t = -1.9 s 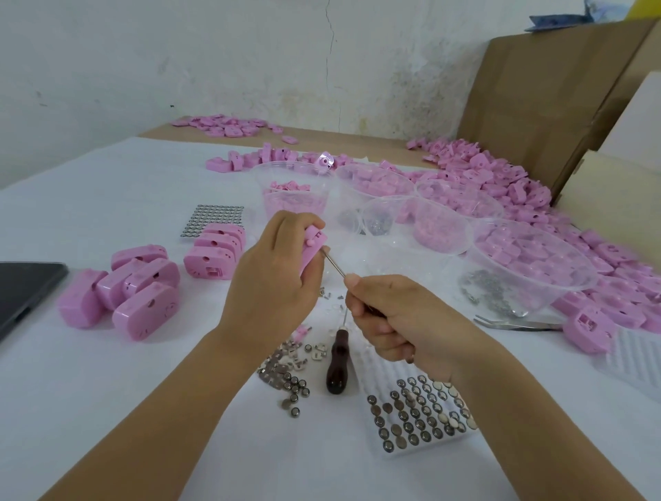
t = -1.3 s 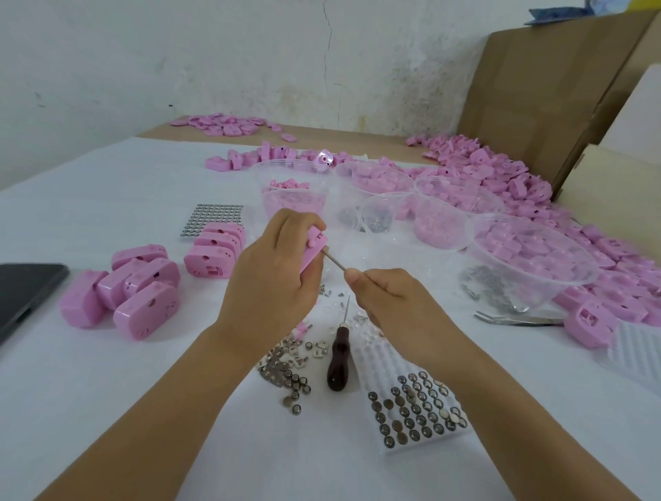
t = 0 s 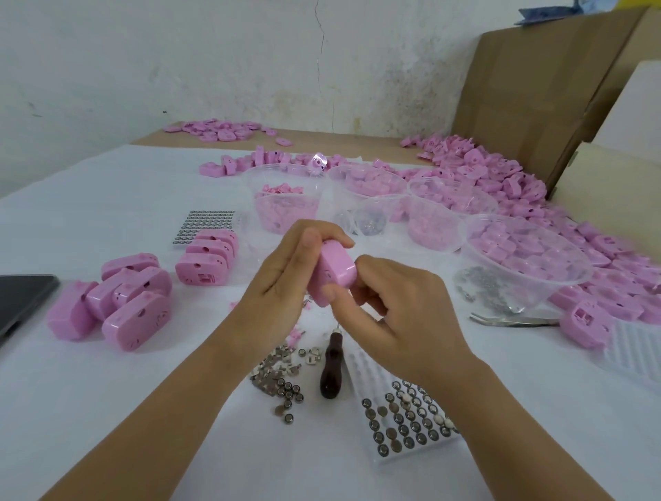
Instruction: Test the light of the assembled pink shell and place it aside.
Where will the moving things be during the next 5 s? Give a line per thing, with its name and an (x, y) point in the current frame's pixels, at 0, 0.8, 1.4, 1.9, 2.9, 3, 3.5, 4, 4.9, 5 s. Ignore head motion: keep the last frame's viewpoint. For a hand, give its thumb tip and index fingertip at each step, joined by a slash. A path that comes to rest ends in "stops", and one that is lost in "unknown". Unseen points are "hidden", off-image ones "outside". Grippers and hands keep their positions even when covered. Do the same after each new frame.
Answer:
pink toy camera shell: (333, 272) (299, 322) (290, 290) (298, 315) (340, 254) (340, 256) (339, 259) (343, 254) (321, 271) (322, 277)
left hand: (318, 220)/(356, 241) (276, 209)/(301, 287) (254, 208)/(279, 262) (281, 215)/(291, 290) (322, 224)/(336, 220) (320, 226)/(337, 219) (320, 231)/(332, 226) (323, 228)/(334, 213) (332, 256)/(334, 254) (329, 264)/(333, 257)
right hand: (324, 280)/(365, 300) (294, 324)/(333, 347) (310, 284)/(334, 340) (294, 314)/(333, 338) (328, 255)/(331, 254) (327, 261)/(332, 253) (338, 263)/(327, 257) (320, 262)/(341, 254) (340, 282)/(332, 258) (340, 287)/(330, 265)

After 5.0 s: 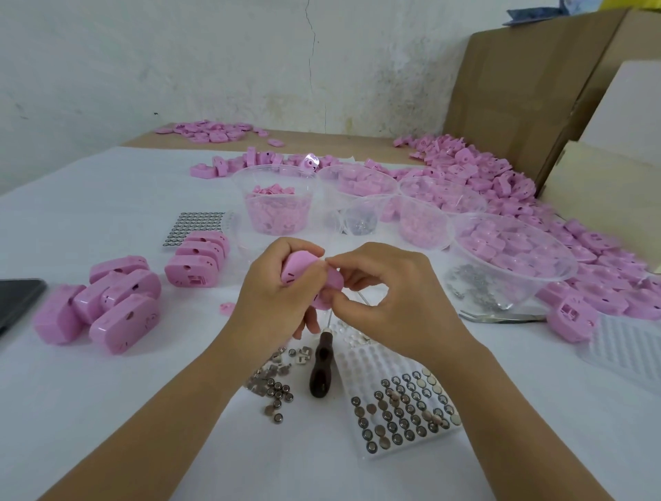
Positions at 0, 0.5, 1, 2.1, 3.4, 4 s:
pink toy camera shell: (310, 277) (312, 283) (316, 285) hidden (303, 125) (302, 213)
left hand: (318, 265)/(321, 257) (320, 275)/(326, 266) (323, 265)/(322, 265) (347, 43)/(375, 39) (312, 129)/(315, 137) (308, 189)/(312, 198)
right hand: (327, 287)/(318, 265) (324, 298)/(318, 281) (324, 298)/(330, 284) (345, 92)/(326, 82) (309, 167)/(327, 138) (299, 216)/(321, 201)

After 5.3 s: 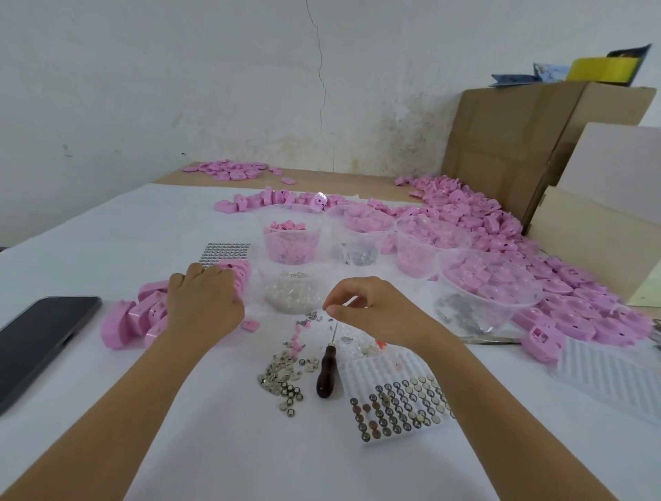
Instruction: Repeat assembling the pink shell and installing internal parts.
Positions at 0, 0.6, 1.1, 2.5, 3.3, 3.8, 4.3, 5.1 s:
pink toy camera shell: hidden hidden (303, 266) (334, 301) (347, 312) (349, 317) stops
left hand: (228, 283)/(229, 277) (230, 266)/(227, 265) (302, 255)/(292, 253) (349, 305)/(341, 279) (358, 313)/(358, 303) (359, 317)/(359, 311) (363, 330)/(358, 309) (360, 327)/(357, 307)
right hand: (325, 304)/(323, 308) (333, 307)/(333, 314) (355, 326)/(354, 327) (355, 320)/(354, 321) (354, 302)/(356, 299) (355, 309)/(358, 304) (354, 317)/(356, 299) (351, 313)/(350, 293)

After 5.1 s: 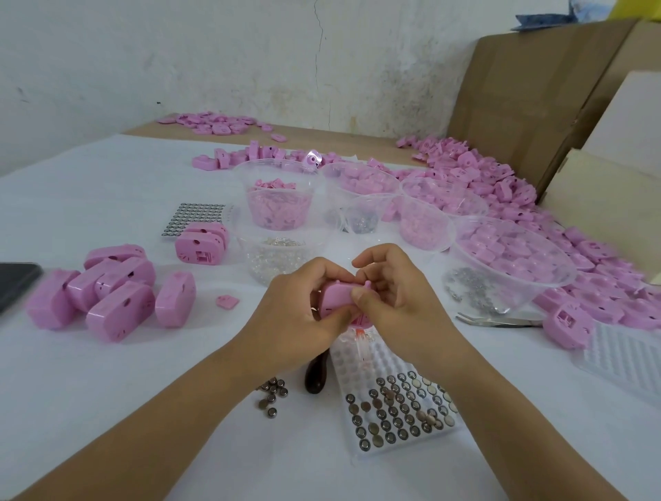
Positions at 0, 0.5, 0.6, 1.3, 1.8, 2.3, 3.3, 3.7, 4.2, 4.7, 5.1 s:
pink toy camera shell: (346, 303) (345, 286) (346, 289) (343, 288) (354, 284) (344, 273) (329, 278) (329, 278) (337, 267) (349, 257) (351, 267)
tiny clear plastic lens: hidden hidden hidden hidden hidden hidden hidden hidden (366, 284) (380, 249) hidden
left hand: (361, 308)/(357, 284) (344, 275)/(348, 271) (342, 278)/(350, 272) (344, 270)/(354, 264) (370, 298)/(357, 266) (353, 279)/(347, 258) (334, 250)/(318, 282) (323, 246)/(332, 268) (332, 261)/(347, 248) (342, 257)/(349, 241) (353, 272)/(354, 250)
right hand: (349, 291)/(349, 266) (350, 293)/(348, 273) (354, 294)/(350, 272) (354, 290)/(347, 274) (363, 274)/(357, 286) (372, 272)/(367, 297) (361, 312)/(355, 320) (378, 308)/(362, 300) (372, 285)/(364, 285) (377, 255)/(382, 243) (369, 268)/(369, 263)

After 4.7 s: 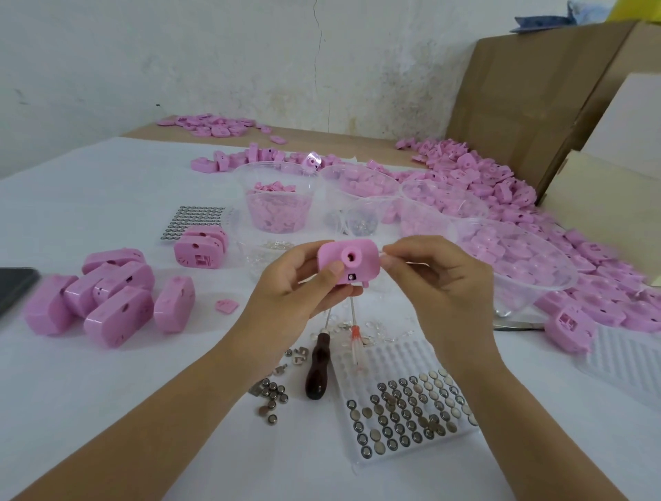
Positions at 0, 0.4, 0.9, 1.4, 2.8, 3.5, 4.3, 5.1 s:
pink toy camera shell: (349, 261) (352, 271) (356, 276) (352, 284) (315, 251) (314, 248) (281, 238) (282, 231)
left hand: (342, 262)/(349, 245) (354, 277)/(354, 254) (354, 284)/(357, 262) (363, 301)/(359, 273) (331, 256)/(311, 235) (331, 259)/(320, 242) (312, 244)/(298, 232) (320, 248)/(297, 221)
right hand: (378, 259)/(383, 247) (369, 273)/(370, 267) (367, 281)/(378, 254) (348, 289)/(344, 261) (313, 330)/(308, 320) (280, 344)/(273, 336) (304, 327)/(283, 314) (391, 303)/(375, 291)

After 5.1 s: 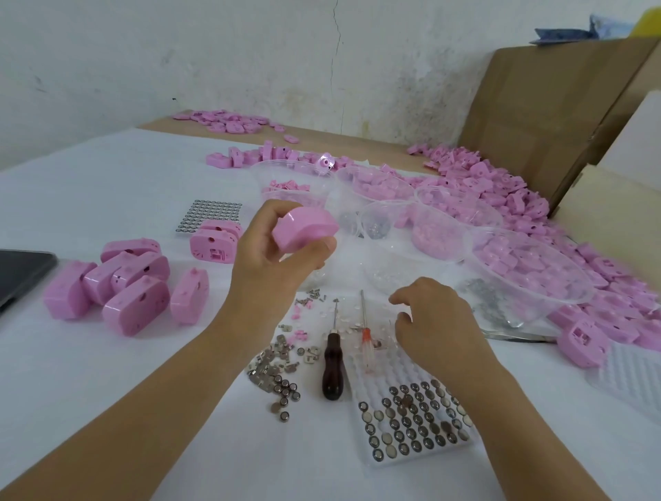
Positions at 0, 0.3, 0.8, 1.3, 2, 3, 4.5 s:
pink toy camera shell: (305, 229) (310, 240) (315, 244) (346, 283) (336, 292) (344, 274) (345, 316)
tiny clear plastic lens: hidden hidden hidden hidden (373, 281) (393, 268) (379, 285)
left hand: (341, 248)/(320, 220) (340, 253)/(329, 223) (340, 262)/(334, 233) (361, 306)/(373, 276) (368, 282)/(383, 274) (354, 286)/(363, 236) (376, 290)/(389, 296)
right hand: (404, 307)/(387, 295) (411, 314)/(391, 306) (431, 318)/(410, 309) (418, 327)/(390, 318) (369, 290)/(375, 246) (390, 284)/(387, 260) (379, 287)/(370, 272)

